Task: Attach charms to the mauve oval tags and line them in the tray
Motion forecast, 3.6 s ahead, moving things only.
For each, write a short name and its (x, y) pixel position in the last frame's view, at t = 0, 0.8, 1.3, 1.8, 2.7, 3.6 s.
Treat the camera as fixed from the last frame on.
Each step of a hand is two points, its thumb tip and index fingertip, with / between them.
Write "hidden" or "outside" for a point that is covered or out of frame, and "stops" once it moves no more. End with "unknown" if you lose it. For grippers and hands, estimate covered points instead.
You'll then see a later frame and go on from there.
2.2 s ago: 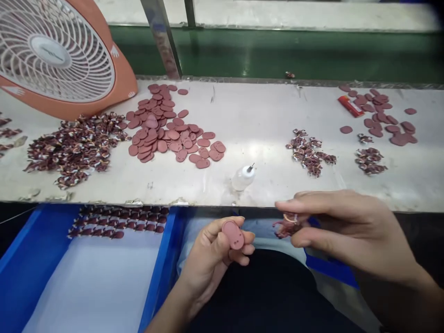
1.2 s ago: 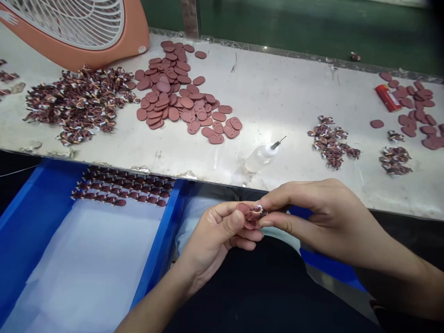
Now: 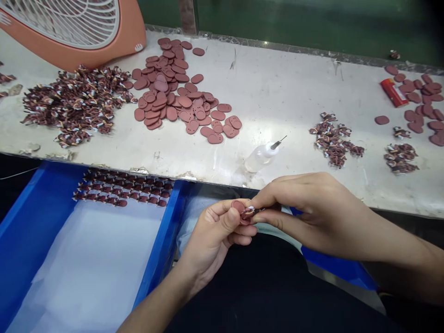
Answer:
mauve oval tag: (240, 211) (240, 233) (233, 227) (234, 217) (236, 212) (233, 206)
small brown and white charm: (248, 213) (261, 253) (248, 242) (247, 227) (252, 221) (248, 216)
left hand: (243, 205)/(248, 215) (261, 250)/(249, 220) (249, 242)/(242, 216) (239, 223)/(247, 209) (239, 219)/(248, 207) (238, 207)/(245, 218)
right hand: (257, 215)/(254, 220) (279, 254)/(251, 242) (270, 241)/(241, 246) (256, 233)/(250, 232) (260, 222)/(258, 226) (255, 219)/(254, 219)

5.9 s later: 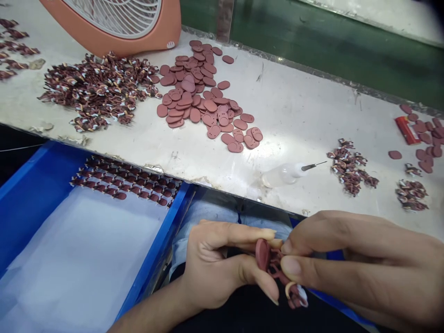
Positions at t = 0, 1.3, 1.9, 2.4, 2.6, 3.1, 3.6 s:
mauve oval tag: (262, 254) (233, 207) (190, 193) (125, 204) (129, 202) (129, 202) (123, 198)
small brown and white charm: (290, 287) (241, 215) (177, 207) (114, 209) (118, 205) (119, 203) (113, 195)
left hand: (288, 278)/(282, 238) (210, 206)/(239, 205) (185, 205)/(183, 209) (120, 205)/(117, 205) (125, 203)/(120, 201) (128, 202)/(121, 200) (116, 193)/(104, 187)
right hand: (286, 262)/(288, 264) (244, 221)/(237, 214) (199, 222)/(190, 213) (241, 229)/(231, 227) (244, 224)/(235, 221) (252, 216)/(246, 211) (295, 201)/(313, 189)

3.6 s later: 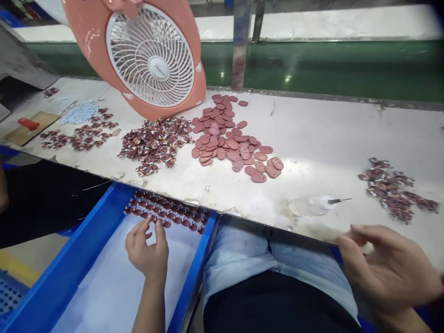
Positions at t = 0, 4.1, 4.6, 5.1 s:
clear needle-tip glue bottle: (311, 205) hidden (347, 197) (326, 199)
mauve oval tag: hidden (296, 253) (273, 234) (276, 230)
left hand: (162, 220)/(153, 214) (296, 259)/(299, 239) (286, 229)/(267, 220) (289, 231)/(267, 216)

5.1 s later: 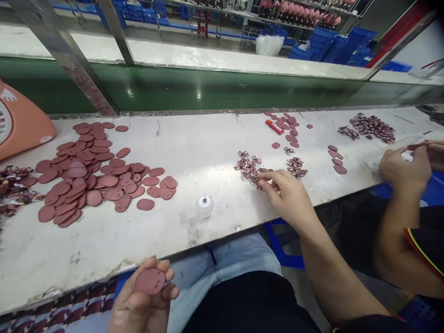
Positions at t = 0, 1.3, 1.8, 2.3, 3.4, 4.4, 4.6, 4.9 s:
mauve oval tag: (150, 281) (190, 304) (186, 301) (181, 300) (157, 321) (153, 323) (151, 326) (149, 295)
small brown and white charm: hidden (198, 296) (193, 305) (189, 307) (167, 329) outside outside (154, 314)
left hand: (148, 282)/(153, 261) (180, 300)/(201, 312) (179, 298)/(199, 309) (179, 300)/(194, 305) (134, 329)/(178, 311) (138, 328)/(172, 323) outside/(175, 314) outside/(157, 287)
right hand: (258, 187)/(253, 182) (202, 307)/(195, 305) (203, 308)/(189, 315) (194, 305)/(191, 322) outside/(147, 329) (169, 331)/outside outside (163, 310)/(146, 323)

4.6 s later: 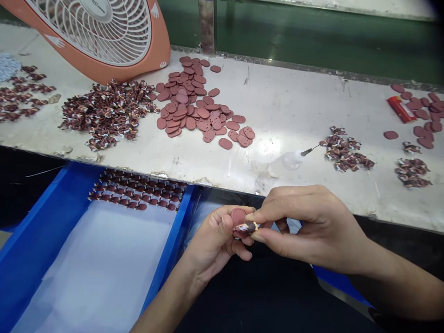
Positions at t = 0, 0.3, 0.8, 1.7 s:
mauve oval tag: (239, 218) (242, 197) (201, 192) (149, 213)
small brown and white charm: (246, 228) (245, 211) (195, 200) (141, 215)
left hand: (230, 215)/(251, 222) (218, 207)/(234, 200) (198, 198)/(193, 203) (149, 211)/(145, 211)
right hand: (255, 229)/(249, 227) (255, 212)/(250, 210) (220, 221)/(218, 215) (263, 202)/(253, 197)

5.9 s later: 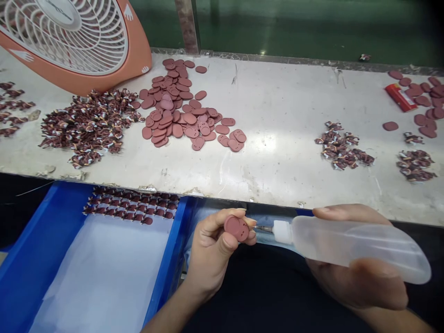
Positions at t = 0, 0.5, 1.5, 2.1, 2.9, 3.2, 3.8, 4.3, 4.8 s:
clear needle-tip glue bottle: hidden (351, 233) (279, 165) stops
mauve oval tag: (237, 228) (239, 223) (225, 216) (257, 239) (252, 239) (251, 239) (247, 235) (243, 236) (242, 236)
small brown and white charm: hidden hidden hidden (283, 222) (264, 241) (263, 244) (258, 244) (254, 245) (252, 244)
left hand: (233, 238)/(241, 216) (234, 234)/(239, 212) (237, 211)/(224, 201) (253, 230)/(266, 232) (249, 231)/(262, 239) (248, 232)/(260, 244) (247, 229)/(254, 247) (242, 228)/(251, 241) (241, 230)/(252, 238)

